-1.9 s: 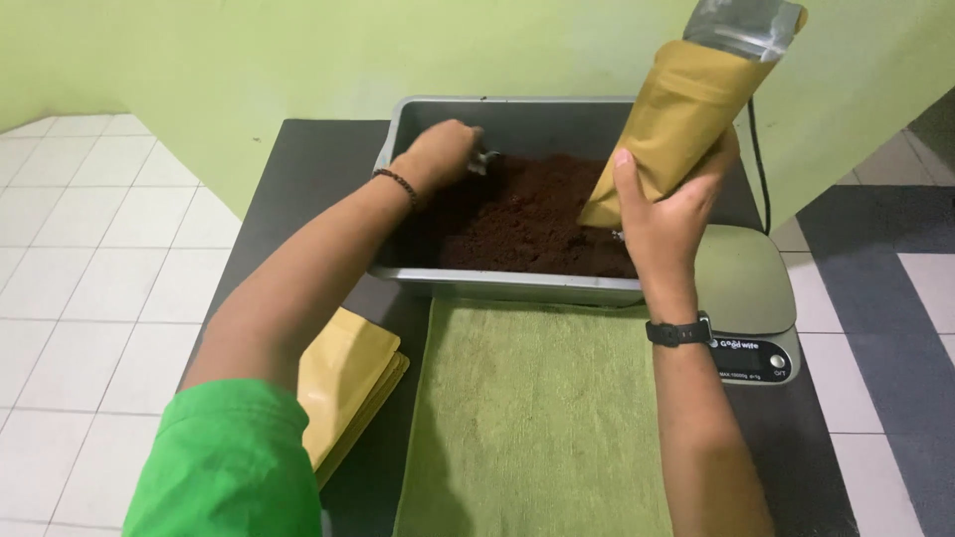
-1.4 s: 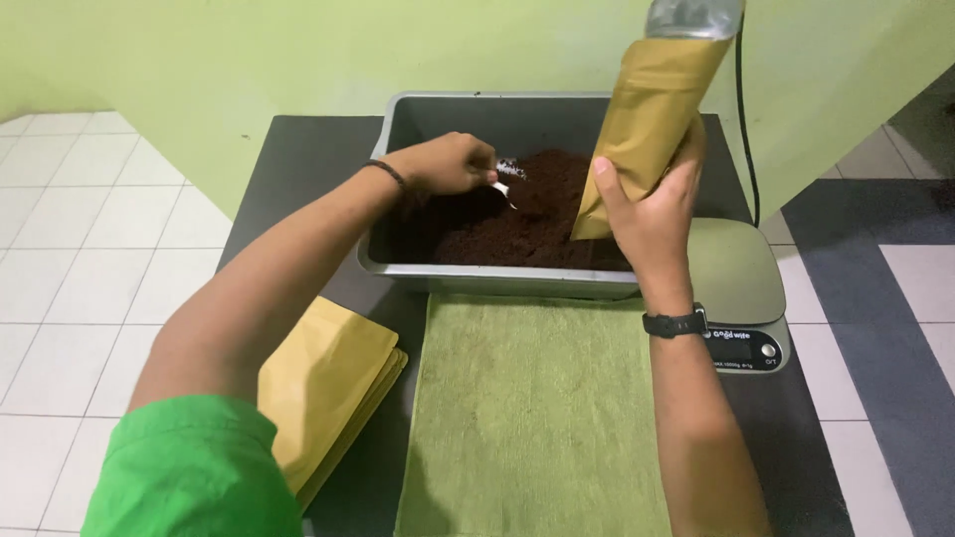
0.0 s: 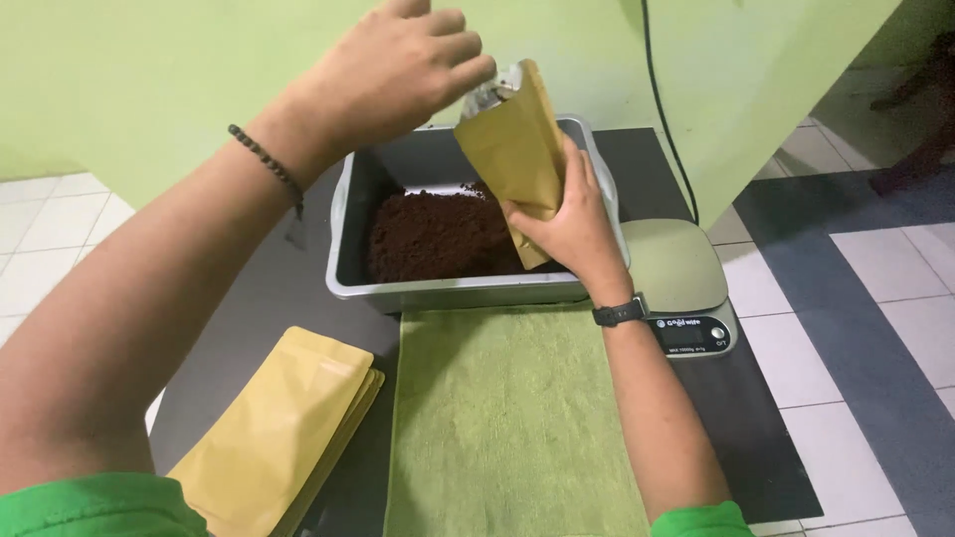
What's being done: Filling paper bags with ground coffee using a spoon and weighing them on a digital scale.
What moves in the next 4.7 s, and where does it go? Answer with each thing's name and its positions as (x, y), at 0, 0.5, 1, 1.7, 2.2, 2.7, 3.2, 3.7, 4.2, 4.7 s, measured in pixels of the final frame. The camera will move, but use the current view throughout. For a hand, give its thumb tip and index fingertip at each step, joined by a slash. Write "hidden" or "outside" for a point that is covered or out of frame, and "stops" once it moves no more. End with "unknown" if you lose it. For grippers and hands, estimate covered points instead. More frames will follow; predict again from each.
open kraft paper pouch with foil lining: (518, 160) (583, 127) (583, 127) (527, 156) (525, 153) (598, 124) (713, 207) (703, 221) stops
small metal spoon: (489, 90) (415, 188) (465, 216) (402, 43) (481, 88) (427, 186) (441, 214) stops
left hand: (462, 85)/(469, 76) (397, 194)/(399, 175) (459, 208)/(463, 210) (368, 58)/(391, 67) (445, 94)/(471, 72) (399, 192)/(407, 189) (417, 216)/(420, 216) (410, 221)/(416, 225) (411, 217)/(419, 219) (410, 219)/(415, 216)
right hand: (504, 205)/(554, 132) (539, 164)/(615, 125) (539, 162)/(612, 127) (508, 198)/(568, 127) (498, 199)/(569, 125) (561, 132)/(623, 97) (673, 212)/(770, 200) (796, 243)/(846, 228) (906, 292)/(854, 272) (745, 227)/(848, 216)

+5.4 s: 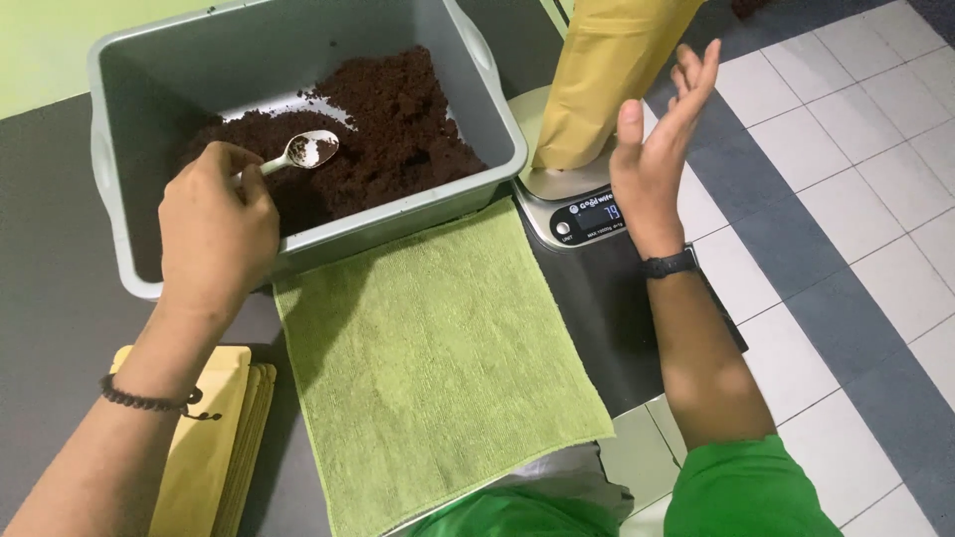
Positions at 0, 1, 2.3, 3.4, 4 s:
open kraft paper pouch with foil lining: (615, 63) outside outside outside (342, 54)
small metal spoon: (286, 158) (305, 159) (293, 122) (284, 138) outside
left hand: (245, 173)/(257, 170) (265, 159)/(265, 150) (315, 126)/(255, 123) (267, 129)/(271, 138) outside
right hand: (636, 102)/(716, 50) (395, 46)/outside (372, 95)/outside (369, 96)/outside (358, 156)/(390, 8)

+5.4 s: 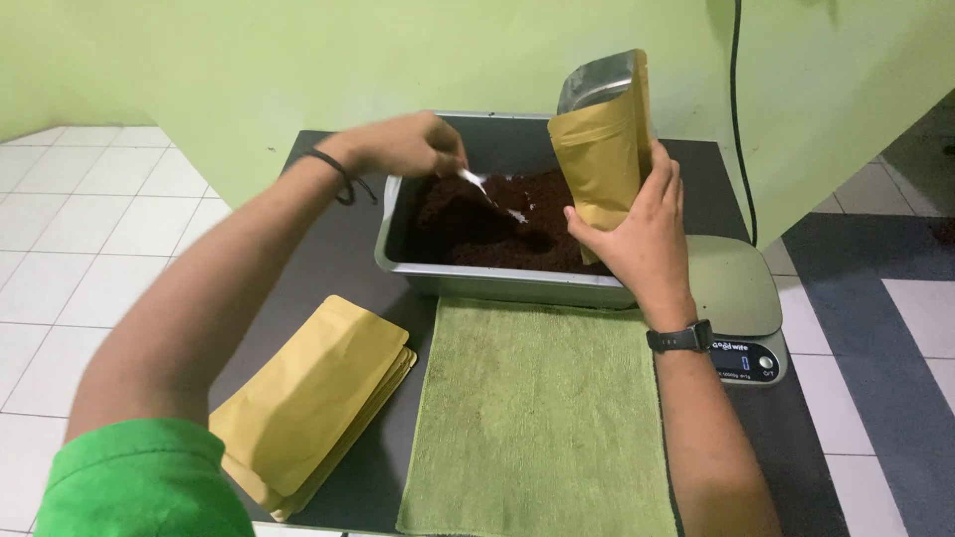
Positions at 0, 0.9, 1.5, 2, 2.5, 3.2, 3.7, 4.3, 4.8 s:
open kraft paper pouch with foil lining: (603, 152) (603, 149) (614, 145) (602, 152) (589, 157) (662, 116) (789, 219) (749, 253) (749, 253)
small metal spoon: (480, 185) (519, 37) (529, 216) (476, 155) (478, 143) (481, 125) (480, 201) (483, 211) (483, 215)
left hand: (461, 164)/(462, 175) (458, 56)/(465, 70) (517, 209)/(529, 208) (445, 133)/(459, 145) unknown
right hand: (566, 215)/(651, 140) (568, 210)/(652, 144) (574, 205)/(669, 142) (566, 211)/(651, 142) (560, 217)/(634, 145) (596, 167)/(699, 114) (724, 221)/(846, 217) (896, 295)/(922, 274) outside/(904, 316)

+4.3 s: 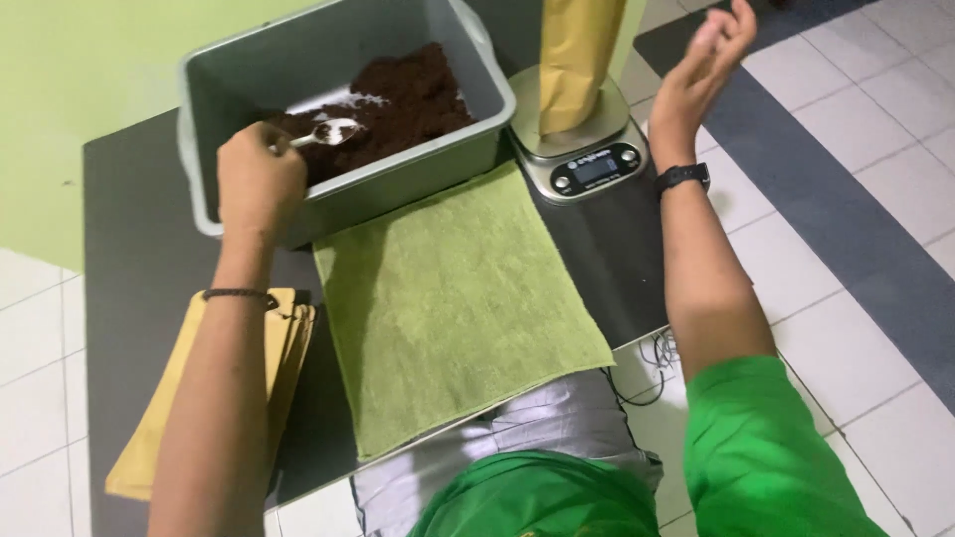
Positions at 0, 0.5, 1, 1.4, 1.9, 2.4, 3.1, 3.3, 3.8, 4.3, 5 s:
open kraft paper pouch with foil lining: (576, 51) (576, 51) (576, 51) (576, 51) (595, 34) (650, 21) outside (374, 17) (373, 33) (362, 31) (375, 24)
small metal spoon: (316, 136) (320, 140) (323, 139) (323, 139) (324, 130) (352, 112) (227, 59) outside outside (271, 133) (297, 136)
left hand: (279, 148)/(293, 141) (278, 148)/(294, 148) (280, 150)/(299, 153) (282, 153)/(300, 150) (279, 151)/(299, 140) (321, 115)/(346, 116) (162, 51)/(208, 57) outside outside (261, 137)/(245, 133) (276, 131)/(287, 138)
right hand: (714, 32)/(730, 1) (781, 41)/(736, 57) (772, 32)/(735, 52) (753, 21)/(726, 9) (538, 97)/(635, 25) (590, 72)/(687, 38) (394, 47)/outside (376, 87)/outside (377, 102)/(397, 9) (373, 95)/(399, 6) (374, 89)/outside

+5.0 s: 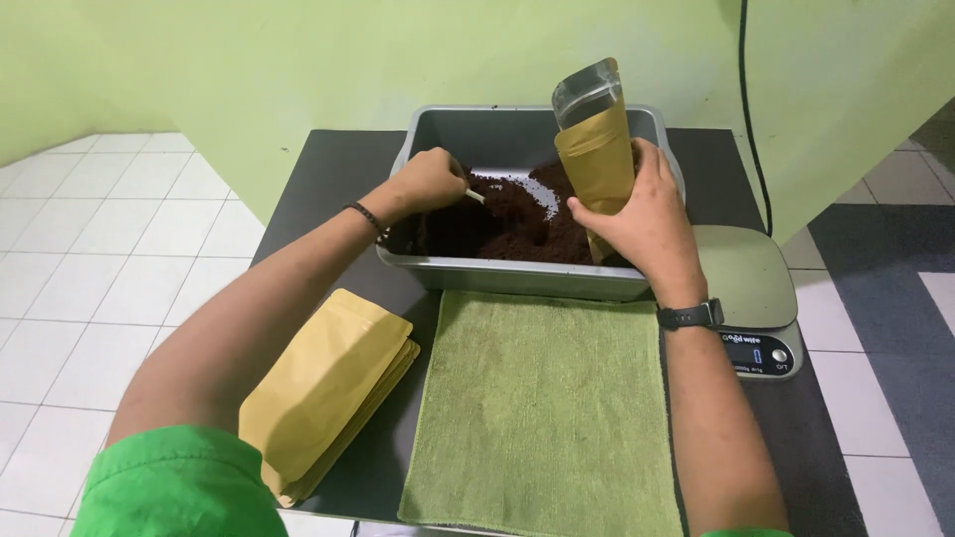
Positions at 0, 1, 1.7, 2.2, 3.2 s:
open kraft paper pouch with foil lining: (597, 155) (618, 142) (800, 205) (765, 227) (765, 227)
small metal spoon: (475, 195) (563, 35) (493, 181) (493, 188) (497, 198)
left hand: (462, 186)/(465, 193) (501, 42)/(535, 18) (459, 179)/(472, 177) (460, 188)/(468, 185) (465, 193)/(476, 191)
right hand: (569, 203)/(630, 143) (572, 185)/(623, 138) (739, 212)/(812, 197) (886, 257)/(893, 227) outside/(929, 260)

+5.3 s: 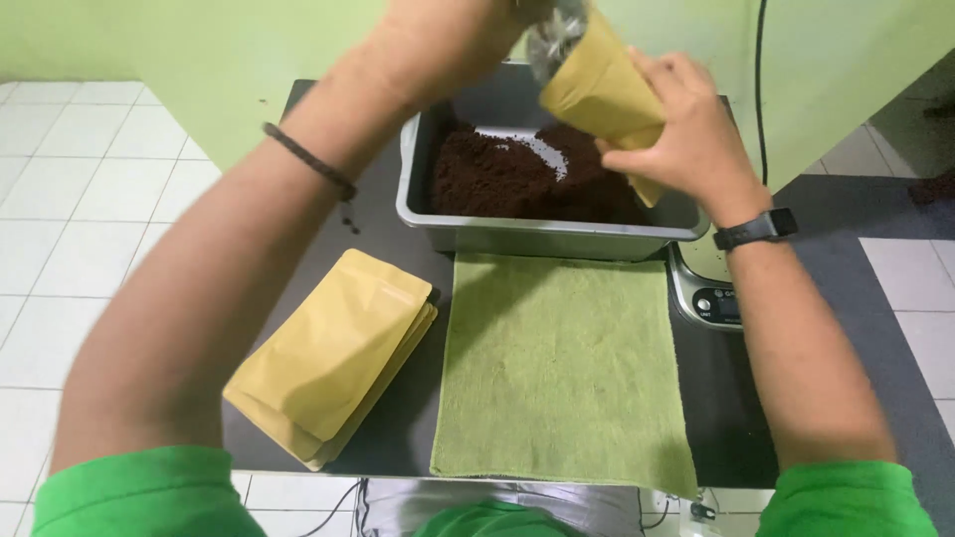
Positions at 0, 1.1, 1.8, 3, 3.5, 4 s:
open kraft paper pouch with foil lining: (603, 92) (849, 81) (768, 179) (769, 197) (784, 179) (701, 115)
small metal spoon: (555, 30) (489, 104) (492, 155) (492, 164) (529, 113) hidden
left hand: (515, 24)/(521, 37) (466, 125)/(468, 124) (469, 153)/(476, 150) (466, 162)/(466, 160) (496, 123)/(500, 114) (638, 23)/(614, 50)
right hand: (600, 155)/(632, 49) (791, 97)/(866, 83) (731, 190)/(827, 168) outside/(951, 246) (745, 186)/(826, 156) (677, 190)/(759, 65)

